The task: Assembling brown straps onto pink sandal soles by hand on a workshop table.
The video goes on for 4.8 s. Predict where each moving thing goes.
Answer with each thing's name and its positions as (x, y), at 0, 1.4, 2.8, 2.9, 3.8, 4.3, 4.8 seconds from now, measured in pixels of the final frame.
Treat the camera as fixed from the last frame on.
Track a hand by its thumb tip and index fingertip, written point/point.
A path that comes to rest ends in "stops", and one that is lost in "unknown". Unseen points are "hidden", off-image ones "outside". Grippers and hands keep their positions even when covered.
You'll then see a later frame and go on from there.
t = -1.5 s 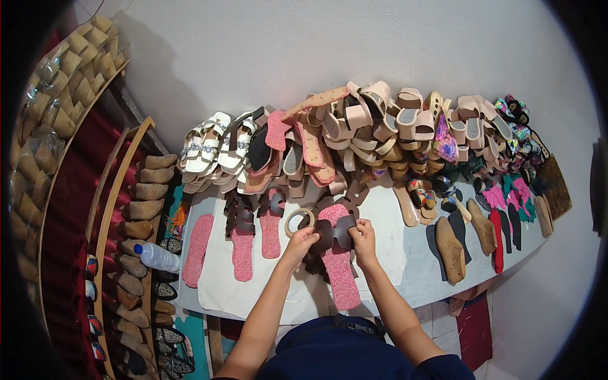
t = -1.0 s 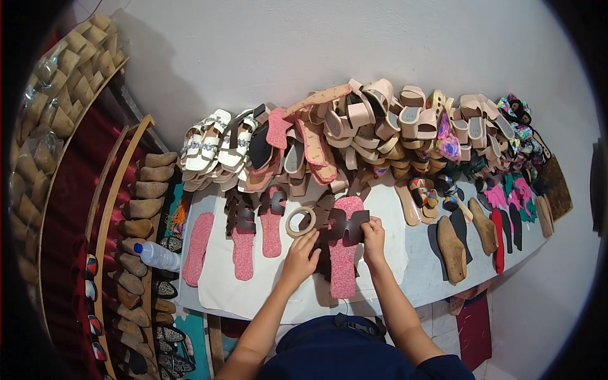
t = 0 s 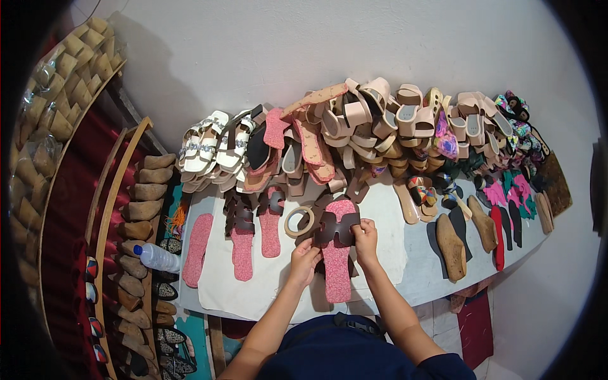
pink sandal with brown strap: (337, 250) (323, 245) (330, 244) (329, 245) (330, 246) (321, 250) (315, 254)
left hand: (318, 247)/(320, 237) (310, 240)/(310, 238) (318, 244)/(318, 240) (318, 244)/(318, 240) (320, 246)/(318, 239) (312, 248)/(310, 242) (306, 247)/(304, 246)
right hand: (351, 224)/(349, 229) (342, 242)/(343, 227) (341, 238)/(336, 232) (340, 238)/(335, 233) (339, 240)/(336, 234) (330, 242)/(326, 238) (324, 250)/(319, 247)

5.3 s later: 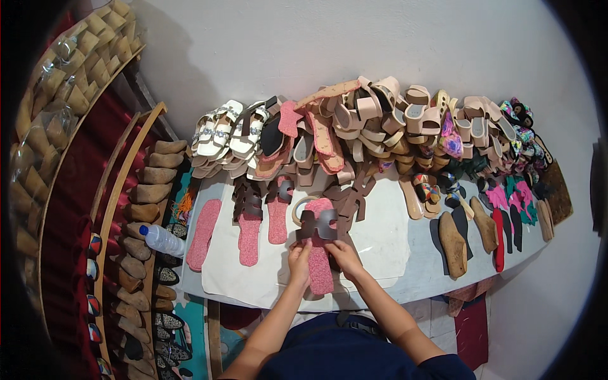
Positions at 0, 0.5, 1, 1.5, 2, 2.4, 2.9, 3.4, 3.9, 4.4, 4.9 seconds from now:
pink sandal with brown strap: (319, 245) (297, 255) (285, 244) (281, 238) (283, 236) (281, 234) (279, 226) stops
left hand: (307, 243)/(312, 242) (290, 256)/(292, 250) (281, 257)/(279, 251) (275, 254)/(271, 246) (272, 252)/(267, 242) (265, 253)/(258, 242) (256, 253)/(256, 245) (210, 249)/(203, 238) (215, 253)/(201, 235) (212, 248)/(199, 236) (205, 248)/(199, 241)
right hand: (328, 245)/(325, 248) (308, 260)/(304, 262) (294, 254)/(291, 256) (290, 250)/(289, 252) (295, 246)/(298, 243) (280, 259)/(292, 239) (276, 247)/(285, 232) (221, 246)/(227, 247) (213, 249)/(217, 249) (215, 249)/(218, 248) (210, 244)/(217, 240)

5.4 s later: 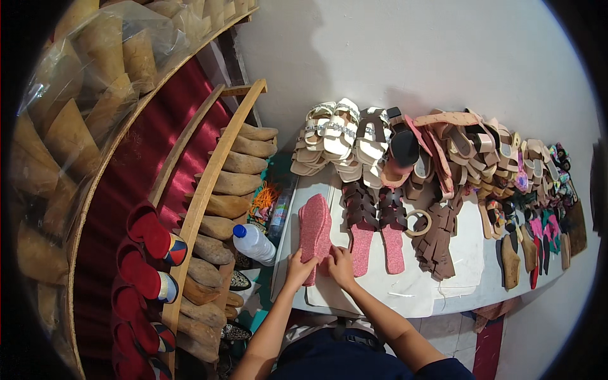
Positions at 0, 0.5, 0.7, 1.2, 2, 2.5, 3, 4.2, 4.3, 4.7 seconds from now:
pink sandal sole: (314, 237) (322, 240) (322, 242) (310, 233) (398, 238) (420, 240) (426, 238) (426, 244) stops
brown H-shaped strap: hidden hidden hidden hidden hidden hidden (448, 213) (456, 216) (457, 213) (433, 225)
left hand: (317, 258)/(302, 249) (323, 261)/(315, 251) (321, 261)/(314, 251) (317, 258)/(305, 248) (396, 264)/(381, 247) (413, 248)/(411, 242) (419, 244)/(421, 237) (418, 246)/(424, 244) (418, 246)/(424, 245) (419, 249)/(419, 242)
right hand: (330, 255)/(334, 246) (326, 249)/(322, 248) (327, 250)/(324, 250) (332, 251)/(333, 245) (401, 246)/(396, 242) (425, 244)/(420, 236) (440, 229)/(446, 220) (475, 222)/(467, 221) (477, 219)/(468, 219) (456, 229)/(448, 231)

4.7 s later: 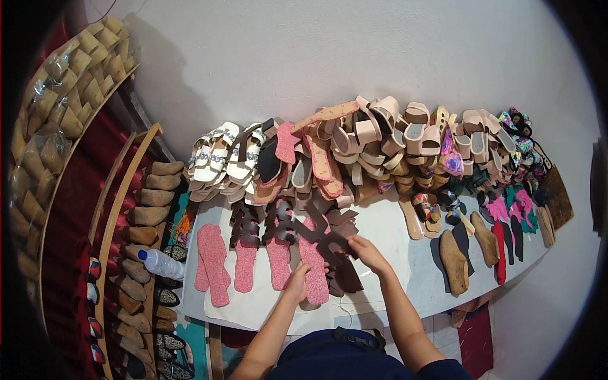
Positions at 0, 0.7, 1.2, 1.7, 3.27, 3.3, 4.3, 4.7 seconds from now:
pink sandal sole: (313, 259) (329, 274) (328, 271) (326, 256) (320, 258) (321, 257) (303, 253) (312, 252)
brown H-shaped strap: (320, 237) (343, 234) (338, 241) (318, 230) (314, 249) (314, 249) (297, 247) (307, 246)
left hand: (309, 263)/(313, 256) (334, 281)/(335, 273) (325, 274)/(331, 269) (313, 253)/(331, 255) (306, 259)/(323, 258) (306, 259)/(323, 258) (289, 256)/(305, 255) (299, 254)/(314, 253)
right hand: (350, 238)/(344, 242) (356, 218)/(355, 218) (360, 201)/(355, 203) (355, 228)/(351, 230) (353, 246)/(353, 250) (353, 246)/(353, 250) (369, 249)/(369, 250) (368, 254)/(378, 238)

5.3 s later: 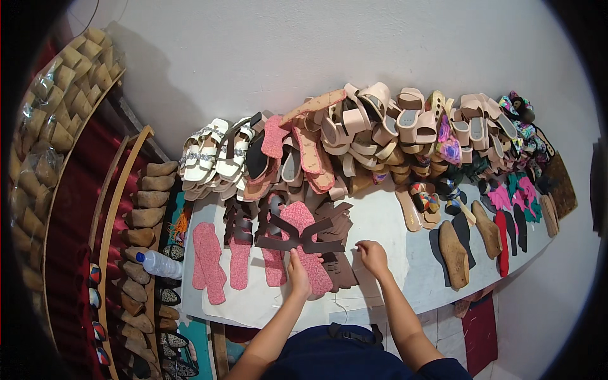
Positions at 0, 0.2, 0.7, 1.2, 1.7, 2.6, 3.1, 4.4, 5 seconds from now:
pink sandal sole: (305, 247) (307, 248) (314, 251) (315, 251) (314, 247) (327, 250) (321, 259) (324, 259) (327, 257)
brown H-shaped strap: (299, 241) (300, 241) (308, 242) (308, 240) (307, 236) (323, 232) (321, 239) (325, 246) (327, 243)
left hand: (292, 250)/(308, 248) (292, 250)/(310, 248) (299, 250)/(317, 251) (299, 249)/(317, 249) (298, 246)/(316, 246) (312, 248)/(332, 251) (298, 247)/(327, 248) (301, 248)/(321, 246) (302, 246)/(328, 242)
right hand: (362, 247)/(360, 244) (365, 241)/(357, 239) (358, 240)/(355, 245) (356, 239)/(355, 240) (363, 245)/(366, 242) (353, 223)/(351, 221) (354, 224)/(352, 222) (344, 239)/(342, 222) (350, 232)/(347, 220)

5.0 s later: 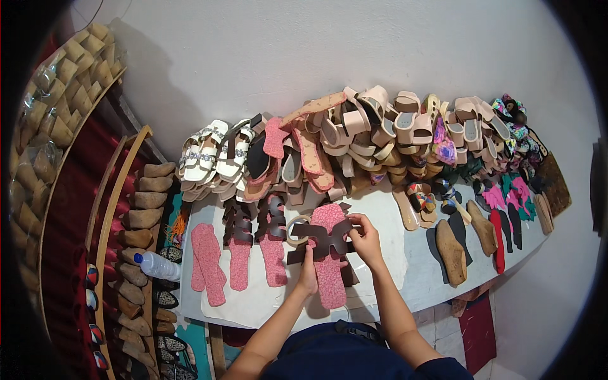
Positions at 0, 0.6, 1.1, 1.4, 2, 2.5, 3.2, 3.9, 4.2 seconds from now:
brown H-shaped strap: (329, 241) (323, 243) (325, 236) (323, 234) (330, 238) (327, 237) (330, 237) (325, 228) (324, 225)
right hand: (351, 230)/(348, 219) (332, 255)/(331, 227) (333, 246)/(333, 224) (348, 235)/(351, 215) (352, 234)/(351, 220) (348, 235)/(349, 220) (348, 233)/(350, 217) (358, 243)/(356, 220) (353, 245)/(353, 227)

